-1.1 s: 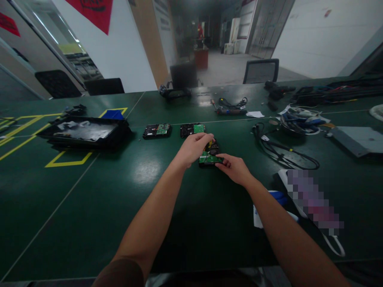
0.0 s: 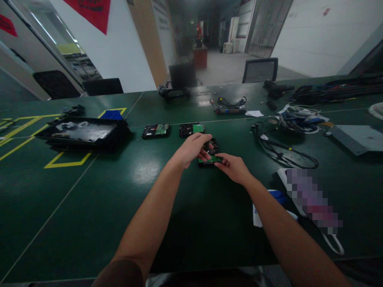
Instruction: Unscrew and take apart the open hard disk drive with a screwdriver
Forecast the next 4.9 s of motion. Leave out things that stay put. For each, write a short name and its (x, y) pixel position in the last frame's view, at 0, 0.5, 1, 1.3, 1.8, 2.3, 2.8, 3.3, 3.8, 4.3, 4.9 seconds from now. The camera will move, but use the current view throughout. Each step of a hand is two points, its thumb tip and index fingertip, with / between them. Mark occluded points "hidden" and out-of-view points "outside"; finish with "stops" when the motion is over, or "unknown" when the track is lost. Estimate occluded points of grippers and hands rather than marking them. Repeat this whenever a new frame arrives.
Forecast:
left hand: (212, 135)/(211, 140) (212, 136)/(213, 141) (210, 137)/(214, 144) (209, 138)/(212, 146) (211, 137)/(214, 145) (208, 137)/(212, 146) (211, 137)/(214, 144) (210, 139)/(213, 146) (211, 138)/(211, 146) (212, 140)/(216, 147) (211, 139)/(216, 148)

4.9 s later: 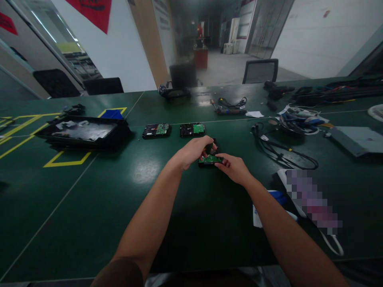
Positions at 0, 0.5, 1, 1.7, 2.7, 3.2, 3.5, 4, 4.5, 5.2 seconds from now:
left hand: (212, 140)/(216, 148) (214, 143)/(216, 151) (213, 140)/(215, 149) (210, 137)/(214, 145) (212, 138)/(216, 145) (209, 138)/(212, 146) (210, 138)/(213, 146) (209, 136)/(211, 142) (209, 138)/(213, 145) (209, 136)/(213, 145)

